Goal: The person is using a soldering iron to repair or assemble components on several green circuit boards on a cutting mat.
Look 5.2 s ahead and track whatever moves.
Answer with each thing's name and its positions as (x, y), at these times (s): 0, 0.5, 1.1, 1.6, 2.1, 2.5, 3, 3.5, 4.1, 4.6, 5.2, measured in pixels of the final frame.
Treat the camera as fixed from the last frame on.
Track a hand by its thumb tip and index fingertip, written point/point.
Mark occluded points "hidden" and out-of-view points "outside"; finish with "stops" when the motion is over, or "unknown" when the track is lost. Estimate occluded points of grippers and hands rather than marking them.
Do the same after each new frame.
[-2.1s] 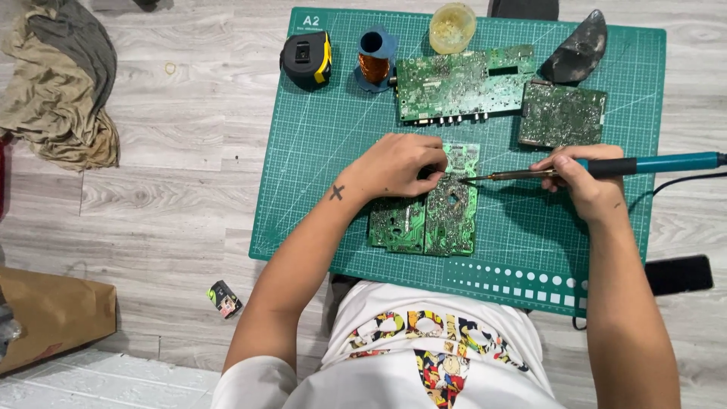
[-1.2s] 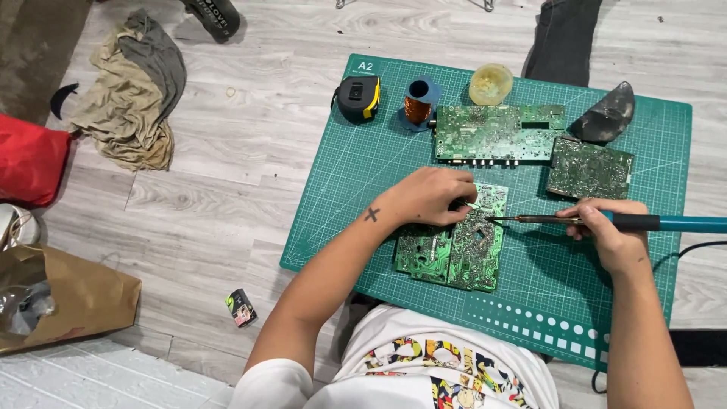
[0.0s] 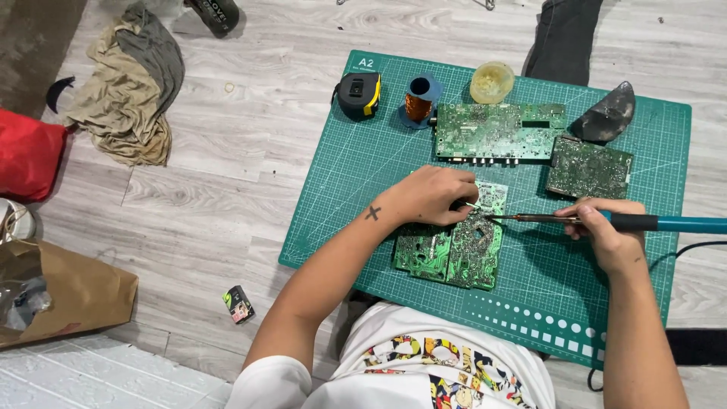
teal and black soldering iron: (610, 222) (611, 222) (611, 222) (606, 245) (581, 298) (575, 294) (594, 283) (626, 216) (620, 208) (622, 207) (627, 206)
green circuit board with slots and holes: (451, 231) (451, 231) (451, 231) (450, 231) (446, 235) (439, 238) (449, 235) (478, 223) (475, 227) (475, 227) (481, 238)
metal tweezers: (470, 204) (469, 204) (476, 207) hidden hidden hidden hidden hidden (481, 189) (473, 176) hidden
left hand: (466, 205)/(462, 204) (464, 203)/(460, 202) (471, 205)/(468, 206) (440, 178)/(434, 172) (418, 196)/(420, 188) (398, 206)/(397, 204) (396, 221)/(393, 218) (414, 239)/(409, 235) (478, 191)/(472, 185) (471, 178)/(470, 173) (467, 174)/(465, 172)
right hand: (578, 204)/(560, 212) (576, 206)/(561, 216) (577, 204)/(560, 214) (571, 236)/(552, 237) (602, 286)/(552, 286) (594, 279)/(544, 275) (619, 269)/(568, 264) (635, 195)/(594, 198) (586, 189)/(568, 197) (589, 190)/(571, 195) (589, 191)/(574, 197)

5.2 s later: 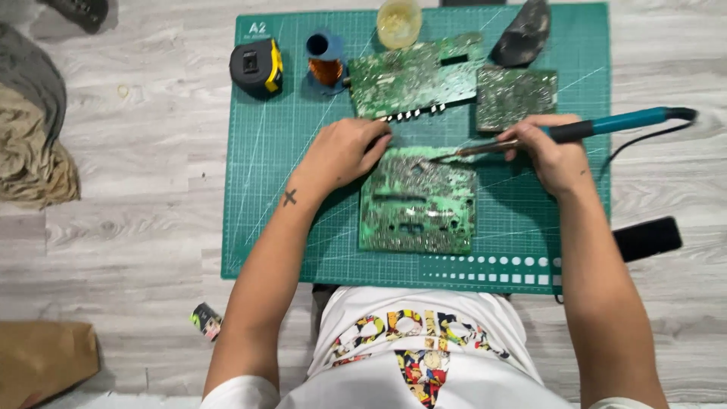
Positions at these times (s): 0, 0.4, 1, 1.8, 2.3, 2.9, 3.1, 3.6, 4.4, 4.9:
metal tweezers: hidden hidden (357, 141) (369, 138) (384, 152) (394, 161) stops
left hand: (388, 140)/(387, 137) (372, 139)/(371, 136) outside (366, 141)/(363, 133) (386, 154)/(386, 150) (393, 162)/(392, 160) stops
right hand: (514, 127)/(502, 137) (515, 129)/(498, 142) (513, 131)/(500, 141) (517, 128)/(503, 140) (511, 131)/(498, 139) (504, 134)/(493, 143) stops

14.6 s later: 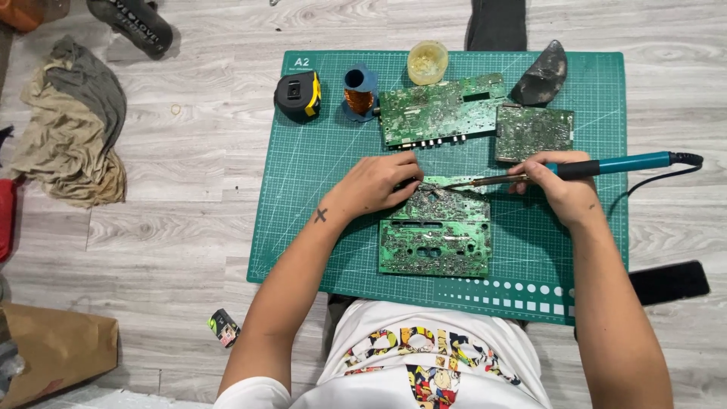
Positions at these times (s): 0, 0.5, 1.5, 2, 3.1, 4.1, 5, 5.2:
teal and black soldering iron: (558, 172) (556, 170) (546, 183) (532, 200) (572, 170) (566, 168) (585, 170) (584, 170)
green circuit board with slots and holes: (435, 226) (435, 226) (425, 216) (429, 218) (437, 206) stops
metal tweezers: (420, 183) (418, 182) (386, 166) (371, 158) (418, 175) (435, 179) (440, 183) (439, 183)
left hand: (419, 182)/(416, 180) (418, 187)/(417, 182) (366, 241)/(356, 211) (369, 202)/(360, 175) (418, 179)/(410, 174) (432, 180)/(429, 174) (438, 186)/(435, 180) (438, 184)/(434, 182)
right hand: (522, 163)/(510, 172) (524, 161)/(513, 170) (515, 181)/(501, 196) (502, 211)/(498, 229) (532, 164)/(529, 174) (529, 160)/(523, 169) (548, 159)/(545, 173) (546, 161)/(541, 173)

